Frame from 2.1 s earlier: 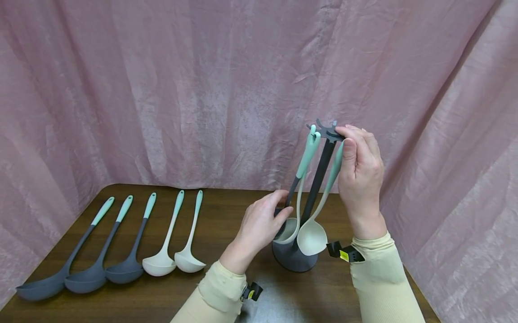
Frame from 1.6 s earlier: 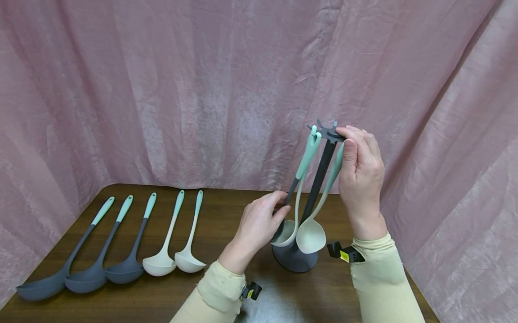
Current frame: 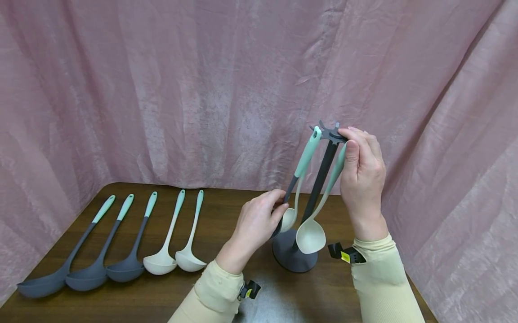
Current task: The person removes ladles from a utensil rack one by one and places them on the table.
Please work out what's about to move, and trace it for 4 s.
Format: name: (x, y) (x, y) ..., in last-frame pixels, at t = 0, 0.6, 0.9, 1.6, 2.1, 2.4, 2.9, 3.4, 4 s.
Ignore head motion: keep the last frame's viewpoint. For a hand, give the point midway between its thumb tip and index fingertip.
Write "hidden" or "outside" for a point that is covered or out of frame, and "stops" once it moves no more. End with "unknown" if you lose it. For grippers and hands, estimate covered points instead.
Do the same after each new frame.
dark gray ladle with mint handle: (291, 188) (289, 186) (287, 184) (285, 184) (283, 182) (276, 184) (267, 186) (257, 188) (248, 194)
left hand: (285, 202) (284, 201) (282, 200) (281, 200) (280, 201) (274, 203) (265, 204) (255, 205) (246, 209)

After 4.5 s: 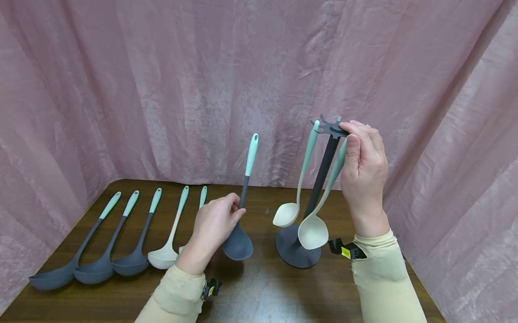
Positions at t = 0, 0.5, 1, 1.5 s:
dark gray ladle with mint handle: (244, 194) (241, 197) (240, 199) (237, 203)
left hand: (240, 208) (237, 212) (237, 214) (234, 217)

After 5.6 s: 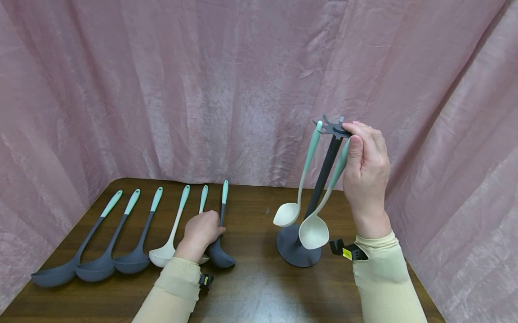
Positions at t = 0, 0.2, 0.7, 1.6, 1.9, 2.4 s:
left hand: (218, 231) (217, 232) (216, 233) (215, 231) (215, 227) (219, 220)

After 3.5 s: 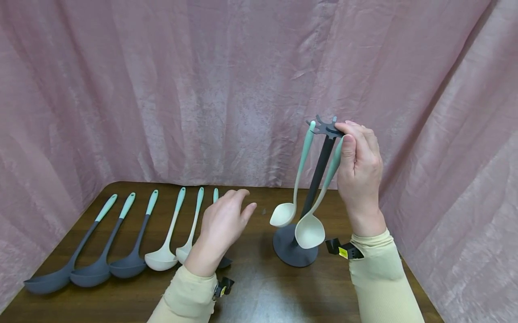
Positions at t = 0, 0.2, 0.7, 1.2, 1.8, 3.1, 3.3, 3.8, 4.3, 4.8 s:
left hand: (249, 199) (257, 197) (274, 191) (285, 189) (291, 187) (295, 194) (295, 195) (295, 199) stops

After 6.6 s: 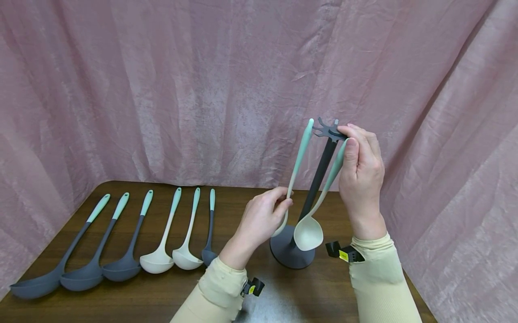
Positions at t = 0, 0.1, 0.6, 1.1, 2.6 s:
white ladle with mint handle: (292, 179) (292, 179) (290, 179) (288, 178) (275, 181)
left hand: (289, 201) (289, 200) (288, 199) (286, 197) (274, 198)

